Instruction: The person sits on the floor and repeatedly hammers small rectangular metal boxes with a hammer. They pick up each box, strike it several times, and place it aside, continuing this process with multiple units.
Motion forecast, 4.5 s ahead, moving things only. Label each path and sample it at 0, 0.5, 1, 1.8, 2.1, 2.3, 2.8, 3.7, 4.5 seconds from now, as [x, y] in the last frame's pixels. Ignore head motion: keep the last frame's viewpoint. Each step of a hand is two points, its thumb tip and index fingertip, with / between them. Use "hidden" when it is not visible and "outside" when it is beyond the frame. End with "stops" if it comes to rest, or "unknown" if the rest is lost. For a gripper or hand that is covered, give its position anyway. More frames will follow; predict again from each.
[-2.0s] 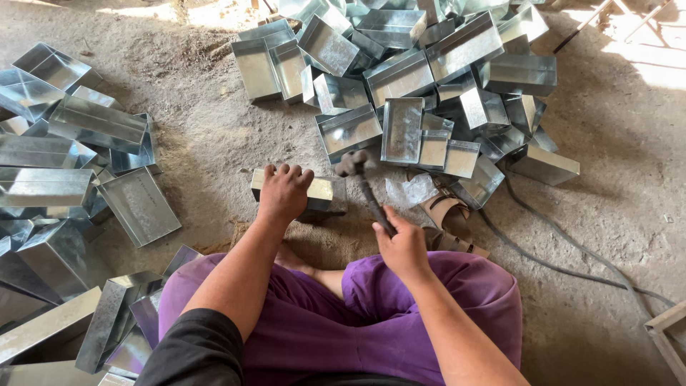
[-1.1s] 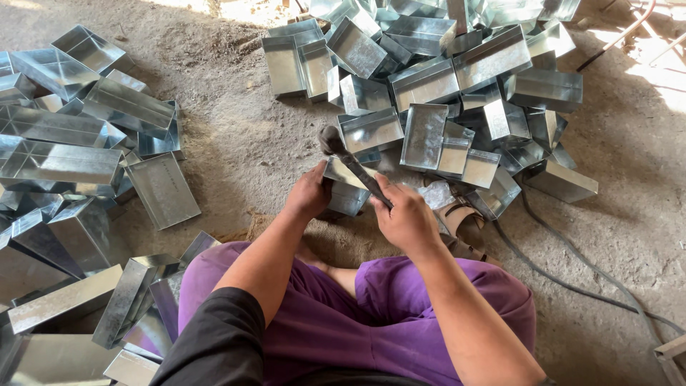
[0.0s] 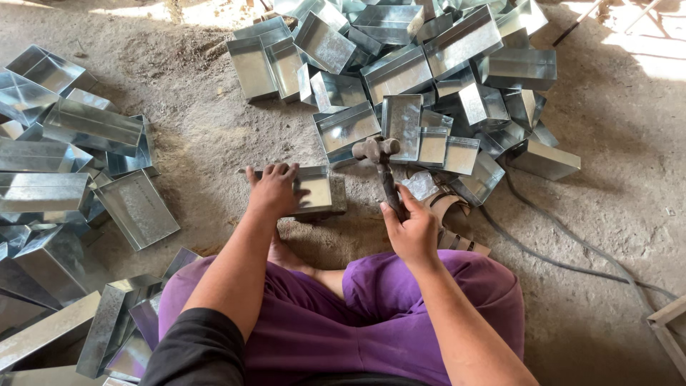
ball-peen hammer: [385, 174] [356, 198] [390, 173] [332, 225] [344, 227] [341, 222] [339, 209] [362, 204] [345, 213]
rectangular sheet-metal box: [294, 191] [295, 186] [289, 204] [284, 215] [375, 197] [509, 68] hidden hidden [506, 66]
rectangular sheet-metal box: [148, 318] [148, 318] [148, 318] hidden hidden hidden hidden [108, 315] [210, 199]
left hand: [309, 194]/[295, 162] [303, 217]/[295, 157] [291, 196]/[268, 179] [294, 249]/[293, 181] [384, 229]/[411, 166] [523, 101]/[547, 12] [214, 272]/[202, 238] [166, 291]/[154, 293] [232, 168]/[237, 153]
right hand: [385, 202]/[393, 181] [366, 219]/[369, 199] [382, 200]/[385, 186] [336, 239]/[338, 220] [342, 239]/[343, 210] [347, 245]/[348, 210] [352, 232]/[348, 200] [365, 227]/[371, 194] [340, 213]/[344, 221]

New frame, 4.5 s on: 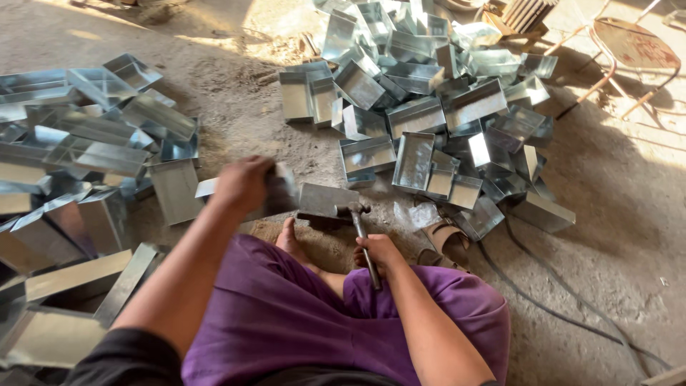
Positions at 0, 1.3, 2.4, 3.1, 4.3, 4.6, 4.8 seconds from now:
ball-peen hammer: [361, 236] [470, 157] [379, 196] [386, 193] [374, 195] [380, 196] [381, 195]
rectangular sheet-metal box: [249, 193] [345, 193] [314, 192] [311, 196] [295, 210] [308, 197] [309, 191]
left hand: [269, 176]/[275, 164] [333, 189]/[328, 172] [328, 195]/[336, 192] [324, 233]/[322, 175] [310, 211]/[290, 181] [318, 233]/[317, 178] [338, 203]/[314, 169]
right hand: [357, 235]/[359, 243] [437, 203]/[462, 184] [381, 219]/[389, 201] [386, 221]/[394, 203] [377, 222]/[383, 206] [379, 220]/[388, 203] [382, 222]/[391, 205]

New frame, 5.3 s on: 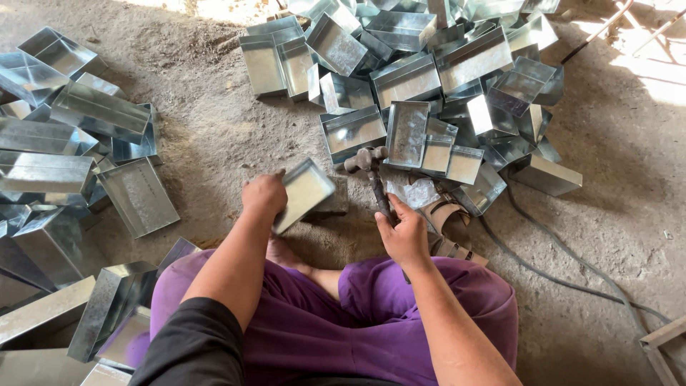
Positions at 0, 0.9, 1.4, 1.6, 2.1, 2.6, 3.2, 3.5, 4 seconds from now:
ball-peen hammer: [375, 182] [376, 177] [429, 150] [364, 145] [442, 157] [369, 184] [357, 206] [411, 171] [357, 195]
rectangular sheet-metal box: [299, 196] [297, 187] [331, 189] [332, 188] [296, 193] [280, 196] [298, 189] [284, 212] [281, 214]
left hand: [280, 183]/[278, 161] [299, 174]/[304, 172] [311, 182]/[310, 159] [312, 182]/[309, 161] [304, 183]/[315, 178] [290, 178]/[297, 169] [307, 224]/[301, 162] [294, 209]/[269, 175] [290, 204]/[267, 183]
right hand: [378, 213]/[386, 191] [380, 207]/[389, 189] [417, 199]/[439, 173] [367, 183]/[378, 152] [430, 208]/[445, 191] [373, 213]/[381, 196] [365, 230]/[368, 210] [407, 217]/[416, 202] [364, 227]/[371, 211]

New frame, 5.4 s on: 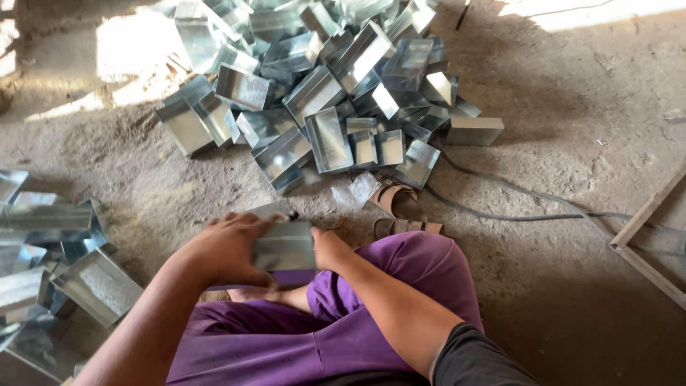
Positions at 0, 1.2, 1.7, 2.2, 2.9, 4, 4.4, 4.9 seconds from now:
ball-peen hammer: [292, 218] [324, 227] [329, 232] [304, 210] [289, 189] [311, 153] [287, 194] [289, 193]
rectangular sheet-metal box: [268, 252] hidden hidden [381, 67] stops
rectangular sheet-metal box: hidden outside outside [195, 223] [204, 220] [208, 211] [213, 218] [214, 215]
left hand: [274, 287]/[277, 214] [101, 366]/[67, 361] [91, 348]/[83, 345] [225, 204]/[226, 201] [234, 205]/[236, 199] [240, 202]/[245, 193] [236, 207]/[243, 203] [234, 208]/[245, 201]
right hand: [305, 254]/[310, 238] [329, 247]/[325, 214] [327, 240]/[329, 228] [315, 232]/[313, 212] [306, 213]/[306, 190] [317, 189]/[321, 164] [303, 210]/[303, 197] [305, 215]/[306, 196]

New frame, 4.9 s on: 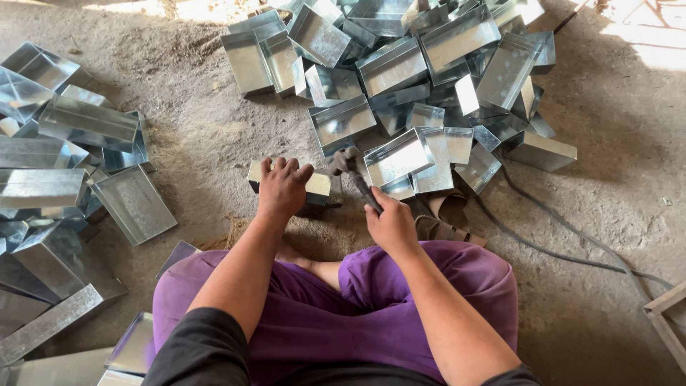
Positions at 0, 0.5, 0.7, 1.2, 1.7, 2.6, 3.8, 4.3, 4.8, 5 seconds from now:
ball-peen hammer: [357, 179] [375, 179] [367, 184] [443, 163] [359, 178] [370, 176] [397, 164] [328, 155] [415, 149] [407, 161]
rectangular sheet-metal box: [289, 183] [293, 187] [294, 185] [280, 211] [280, 208] [297, 198] [332, 180] [335, 180] [294, 182] [302, 186]
left hand: [295, 178]/[306, 174] [316, 201]/[296, 156] [304, 218]/[298, 154] [289, 203]/[258, 174] [288, 202]/[261, 170] [276, 204]/[270, 148] [306, 175]/[305, 162] [308, 181]/[306, 166] [297, 175]/[302, 170] [300, 167]/[297, 161]
right hand: [368, 206]/[373, 187] [382, 208]/[387, 187] [374, 208]/[376, 187] [426, 201]/[423, 203] [362, 209]/[363, 206] [374, 204]/[377, 190] [397, 195]/[408, 178] [349, 176]/[353, 153] [410, 186]/[417, 171] [404, 194]/[411, 179]

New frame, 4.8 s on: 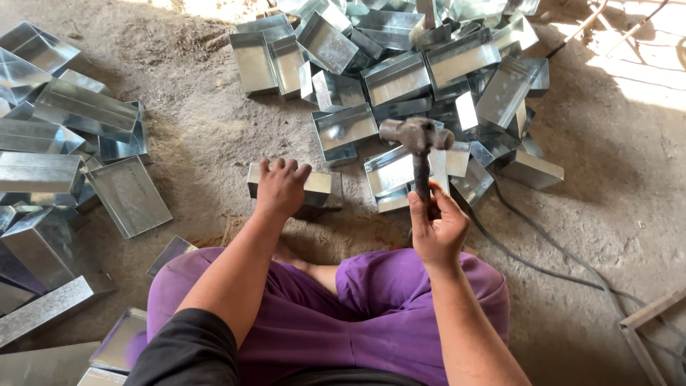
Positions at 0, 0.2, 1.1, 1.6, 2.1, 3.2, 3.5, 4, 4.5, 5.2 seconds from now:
ball-peen hammer: [419, 159] [410, 170] [472, 166] [364, 192] [350, 267] [361, 236] [367, 223] [363, 225] [392, 175] [387, 178]
rectangular sheet-metal box: [290, 184] [298, 188] [286, 206] [284, 206] [313, 233] hidden hidden [522, 102] stops
rectangular sheet-metal box: [121, 340] [121, 340] [121, 340] [121, 340] hidden hidden [139, 355] [152, 217] [287, 182] [305, 170]
left hand: [297, 178]/[302, 173] [300, 170]/[297, 163] [290, 197]/[263, 171] [289, 202]/[266, 178] [314, 270]/[326, 198] [143, 310]/[101, 290] [148, 310]/[131, 305] [142, 191]/[121, 170] [255, 190]/[251, 185] [313, 205]/[310, 144]
right hand: [412, 194]/[420, 179] [406, 202]/[413, 187] [444, 208]/[443, 199] [369, 218]/[376, 207] [333, 246]/[332, 227] [352, 245]/[360, 221] [361, 240]/[371, 210] [356, 232]/[359, 230] [393, 205]/[400, 187] [390, 202]/[391, 190]

